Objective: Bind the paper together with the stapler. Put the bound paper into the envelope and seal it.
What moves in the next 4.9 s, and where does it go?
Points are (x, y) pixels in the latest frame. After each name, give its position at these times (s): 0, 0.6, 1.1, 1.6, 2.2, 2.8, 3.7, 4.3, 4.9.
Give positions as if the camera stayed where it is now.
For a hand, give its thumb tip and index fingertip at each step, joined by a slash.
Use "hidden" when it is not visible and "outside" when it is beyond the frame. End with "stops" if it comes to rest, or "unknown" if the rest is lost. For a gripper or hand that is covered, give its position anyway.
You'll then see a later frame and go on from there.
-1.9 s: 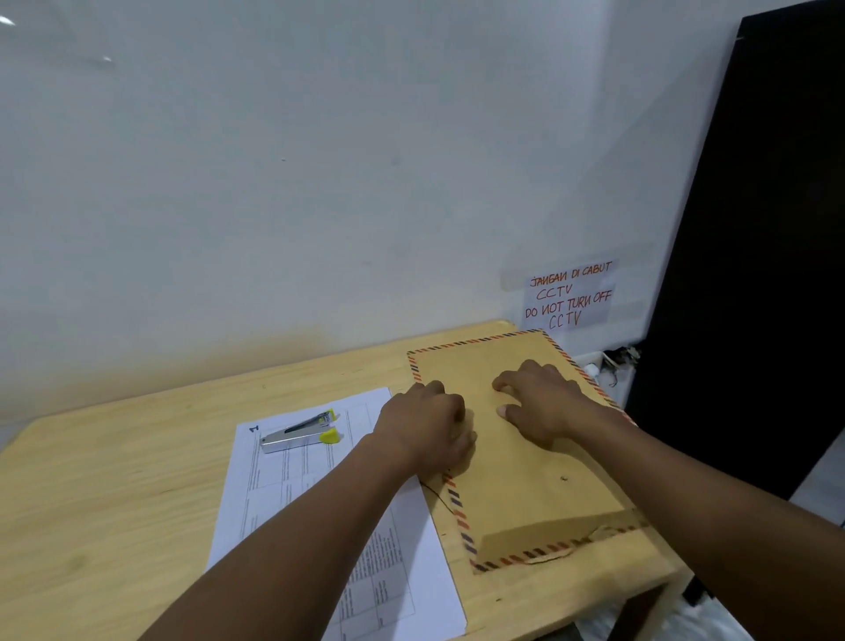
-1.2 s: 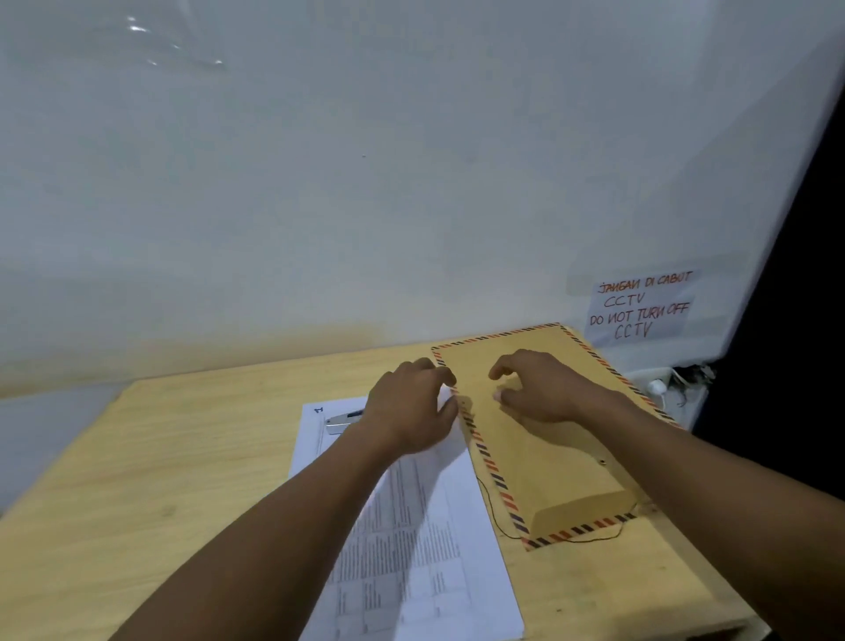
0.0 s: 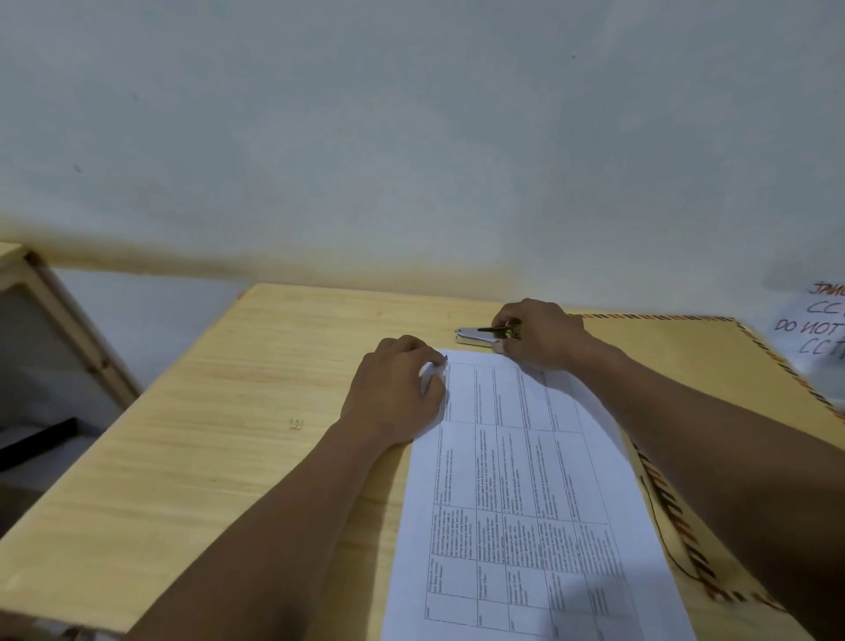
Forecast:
stack of printed white paper: (518, 489) (518, 489) (517, 486) (510, 429) (463, 283) (506, 294) outside outside outside
brown envelope with striped border: (713, 397) (713, 397) (713, 397) (713, 397) (713, 397) (713, 397) (713, 397) (771, 444) (789, 473)
left hand: (434, 371)/(442, 362) (436, 372)/(440, 363) (443, 377)/(443, 375) (451, 339)/(462, 324) (379, 283)/(388, 261) (432, 277)/(442, 260) (714, 445)/(719, 421) (793, 614)/(822, 614) (746, 604)/(762, 630)
right hand: (493, 342)/(493, 329) (536, 374)/(549, 357) (543, 355)/(539, 329) (557, 277)/(566, 245) (584, 309)/(588, 281) (592, 334)/(592, 311) outside outside unknown

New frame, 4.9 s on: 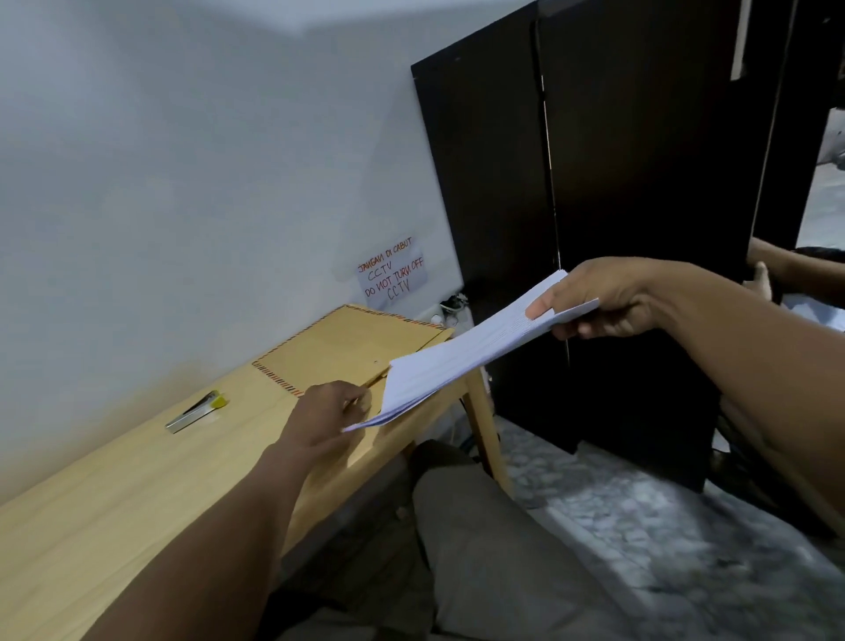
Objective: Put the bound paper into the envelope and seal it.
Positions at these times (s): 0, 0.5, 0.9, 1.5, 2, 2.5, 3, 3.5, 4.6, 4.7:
stack of printed white paper: (469, 350) (482, 341) (484, 338) (474, 320) (468, 329) (458, 332) (425, 356) (385, 371) (353, 382) (352, 382)
brown envelope with striped border: (343, 354) (343, 351) (344, 351) (340, 351) (338, 352) (339, 353) (339, 352) (324, 343) (311, 342) (311, 344)
left hand: (353, 416)/(360, 420) (369, 402)/(365, 377) (366, 406)/(363, 378) (371, 404)/(365, 379) (377, 402)/(372, 381) (371, 405)/(363, 377) (382, 408)/(376, 383) (372, 404)/(359, 367) (367, 405)/(345, 369) (366, 407)/(344, 369)
right hand: (533, 316)/(542, 316) (547, 305)/(548, 307) (546, 303)/(551, 303) (530, 308)/(516, 302) (526, 332)/(507, 318) (521, 324)/(505, 311) (458, 354)/(452, 335) (410, 349)/(408, 338) (373, 359)/(387, 360) (374, 356)/(388, 362)

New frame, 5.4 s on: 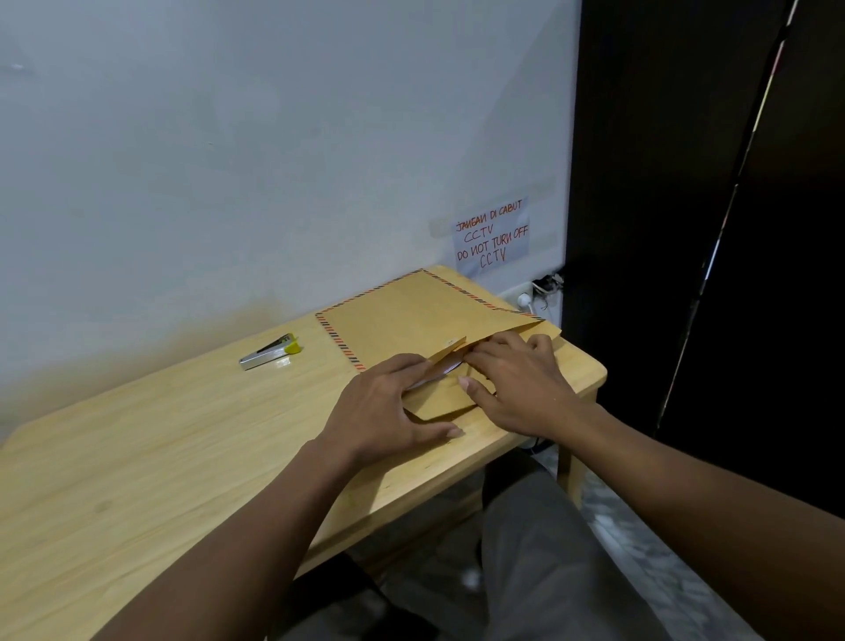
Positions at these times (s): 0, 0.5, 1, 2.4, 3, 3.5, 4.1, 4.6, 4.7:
brown envelope with striped border: (416, 324) (401, 329) (394, 339) (477, 448) (452, 432) (450, 429) (449, 427) (458, 429) (461, 431)
left hand: (462, 423)/(434, 354) (403, 387)/(406, 388) (380, 393)/(374, 406) (364, 380)/(361, 363) (352, 373)/(354, 370) (353, 373)/(350, 374) (352, 371)/(346, 364) (352, 369)/(361, 362) (354, 370)/(369, 353)
right hand: (461, 377)/(463, 357) (454, 378)/(466, 374) (429, 380)/(430, 367) (411, 373)/(426, 362) (371, 358)/(373, 361) (369, 355)/(374, 361) (389, 346)/(383, 352) (404, 338)/(412, 350) (411, 323)/(420, 336)

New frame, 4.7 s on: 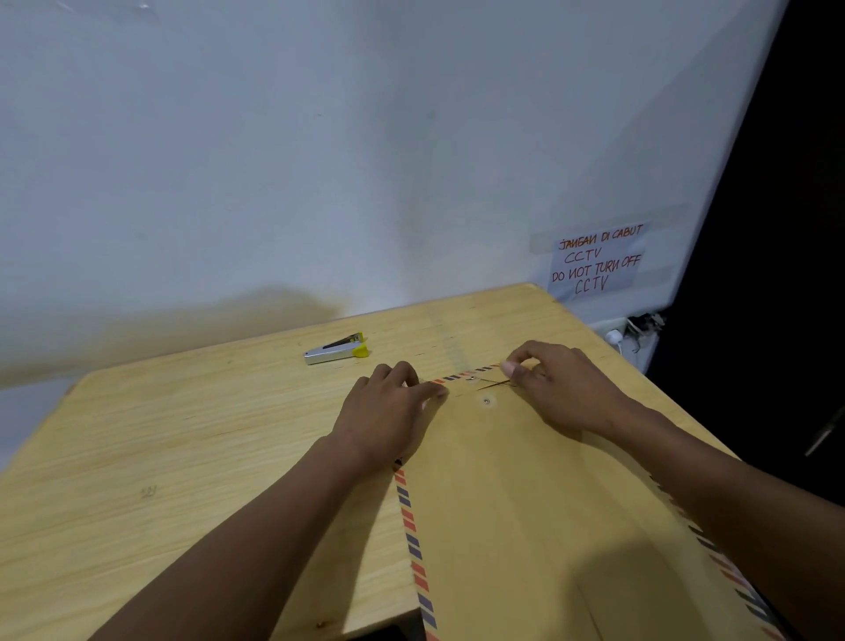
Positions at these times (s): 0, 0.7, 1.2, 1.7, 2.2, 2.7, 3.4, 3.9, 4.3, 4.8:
brown envelope with striped border: (541, 502) (544, 513) (541, 509) (540, 509) (543, 512) (543, 514) (529, 487) (528, 472) (526, 475) (530, 482)
left hand: (426, 398)/(444, 379) (452, 419)/(485, 395) (448, 420)/(484, 393) (449, 422)/(486, 392) (450, 420)/(483, 392) (450, 420)/(481, 392) (450, 422)/(430, 391) (465, 418)/(472, 370) (474, 411)/(476, 373) (476, 416)/(460, 382)
right hand: (504, 360)/(510, 375) (523, 395)/(531, 393) (515, 390)/(514, 398) (517, 391)/(521, 390) (523, 390)/(520, 396) (502, 411)/(497, 418) (450, 386)/(448, 388) (452, 372)/(459, 370) (466, 367)/(474, 365) (496, 374)/(498, 378)

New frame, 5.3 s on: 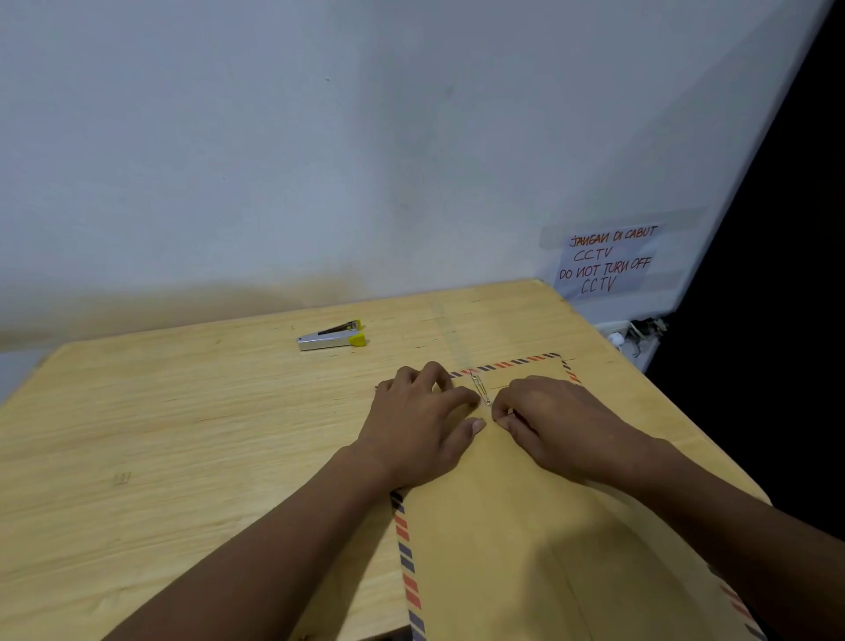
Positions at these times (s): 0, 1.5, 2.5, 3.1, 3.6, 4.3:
brown envelope with striped border: (541, 502) (529, 484) (531, 483) (530, 485) (534, 496) (527, 484)
left hand: (481, 418)/(477, 396) (460, 424)/(455, 378) (474, 415)/(483, 371) (468, 422)/(472, 374) (470, 420)/(460, 383) (433, 379)/(429, 381)
right hand: (499, 411)/(495, 417) (463, 367)/(471, 369) (455, 367)/(457, 368) (478, 368)/(486, 367) (498, 399)/(499, 400) (545, 405)/(557, 390)

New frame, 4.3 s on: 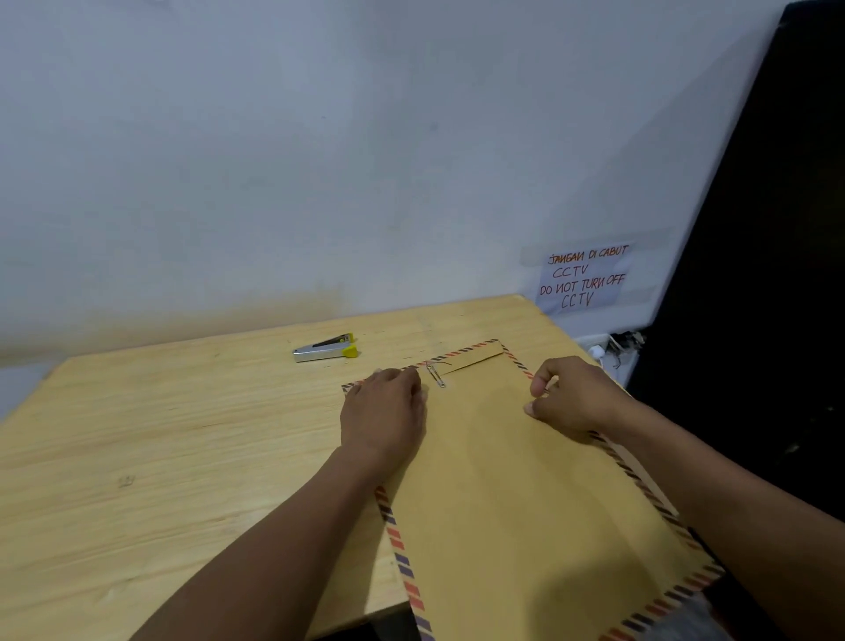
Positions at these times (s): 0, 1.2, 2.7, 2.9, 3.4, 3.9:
silver and yellow stapler: (325, 349) hidden (333, 343) (330, 347) (243, 384) (244, 380)
brown envelope with striped border: (508, 482) (481, 413) (471, 412) (458, 406) (374, 409) (365, 401)
left hand: (420, 386)/(417, 388) (387, 233)/(402, 275) (349, 368)/(343, 355) (327, 372)/(335, 357) (263, 402)/(267, 391) (264, 391)/(271, 380)
right hand: (524, 409)/(534, 395) (416, 267)/(406, 266) (453, 387)/(463, 361) (441, 387)/(455, 358) (355, 393)/(378, 361) (347, 386)/(371, 356)

